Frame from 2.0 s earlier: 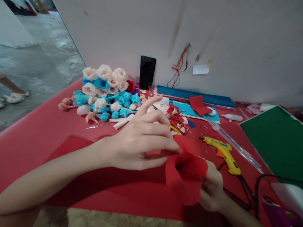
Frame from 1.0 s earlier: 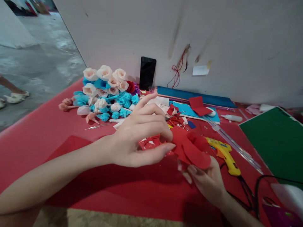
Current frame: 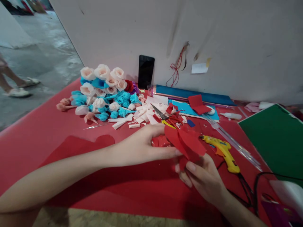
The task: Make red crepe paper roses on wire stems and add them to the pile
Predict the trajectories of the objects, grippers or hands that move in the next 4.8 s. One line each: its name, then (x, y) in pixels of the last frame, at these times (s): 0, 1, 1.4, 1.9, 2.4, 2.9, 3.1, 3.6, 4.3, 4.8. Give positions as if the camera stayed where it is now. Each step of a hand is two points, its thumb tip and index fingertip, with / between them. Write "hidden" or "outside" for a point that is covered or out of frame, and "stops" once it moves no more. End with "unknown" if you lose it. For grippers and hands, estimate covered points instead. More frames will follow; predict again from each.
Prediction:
red crepe paper rose: (185, 143) (187, 139) (185, 155) (185, 161) (186, 160) (182, 159) (180, 159) (180, 161) (181, 165) (181, 165)
left hand: (181, 150)/(189, 147) (177, 160)/(185, 125) (176, 172)/(188, 163) (180, 167)/(184, 167) (178, 166)/(179, 169) (181, 165)/(180, 168) (178, 165)/(179, 170) (178, 166)/(179, 169) (183, 169)/(180, 173) (180, 167)/(175, 173)
right hand: (185, 162)/(176, 163) (190, 155)/(192, 161) (183, 168)/(191, 172) (184, 174)/(193, 179) (188, 170)/(195, 182) (192, 165)/(207, 180) (193, 167)/(196, 178) (191, 171)/(187, 166) (186, 174)/(185, 180) (195, 174)/(186, 174)

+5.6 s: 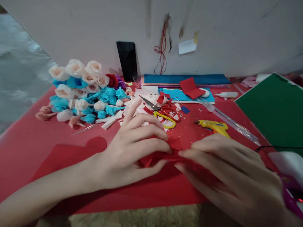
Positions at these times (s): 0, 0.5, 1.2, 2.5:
red crepe paper rose: (165, 154) (162, 152) (161, 156) (171, 167)
left hand: (167, 153)/(167, 153) (165, 151)/(166, 151) (168, 157)/(168, 156) (165, 166)/(173, 172)
right hand: (185, 164)/(183, 160) (188, 157)/(186, 160) (176, 159)/(179, 162) (248, 157)/(245, 151)

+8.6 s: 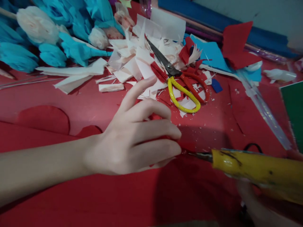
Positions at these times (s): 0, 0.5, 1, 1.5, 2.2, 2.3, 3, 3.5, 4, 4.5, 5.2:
red crepe paper rose: (163, 137) (163, 148) (167, 146) (166, 141) (165, 144) (165, 144) (165, 152) (165, 154) (162, 150) (170, 148) (171, 145)
yellow hot glue gun: hidden hidden (266, 125) (268, 131) stops
left hand: (173, 144)/(174, 146) (172, 147)/(177, 144) (177, 148)/(175, 145) (175, 144)/(174, 142) (177, 147)/(175, 147) (177, 147)/(175, 147) (175, 151)/(174, 151) (174, 152)/(175, 152) (175, 150)/(176, 150) (177, 153)/(177, 151) (175, 153)/(177, 149)

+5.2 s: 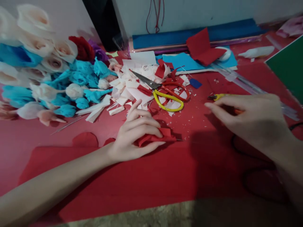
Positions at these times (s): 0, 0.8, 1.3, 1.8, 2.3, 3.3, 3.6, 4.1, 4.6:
red crepe paper rose: (157, 136) (157, 143) (155, 143) (156, 132) (163, 121) (159, 138) (155, 139) (150, 149) (153, 151)
left hand: (163, 142)/(160, 137) (164, 144)/(164, 144) (164, 146)/(166, 140) (165, 148)/(156, 104) (168, 144)/(171, 138) (179, 159)/(180, 170) (176, 161)/(174, 165) (174, 166)/(176, 151) (173, 169)/(174, 168)
right hand: (211, 104)/(217, 113) (172, 148)/(168, 145) (174, 143)/(171, 151) (174, 137)/(177, 151) (189, 136)/(186, 154) (181, 152)/(181, 171) (183, 162)/(179, 170) (180, 165)/(183, 174) (178, 169)/(192, 183)

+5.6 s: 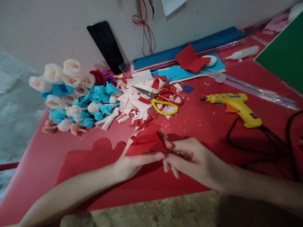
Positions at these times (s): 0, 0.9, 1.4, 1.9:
red crepe paper rose: (148, 143) (164, 160) (163, 154) (162, 146)
left hand: (161, 153)/(167, 144) (161, 137)/(174, 145) (171, 161)/(174, 151) (168, 151)/(167, 145)
right hand: (165, 158)/(172, 171) (188, 163)/(200, 167) (187, 159)/(193, 167) (181, 151)/(189, 157)

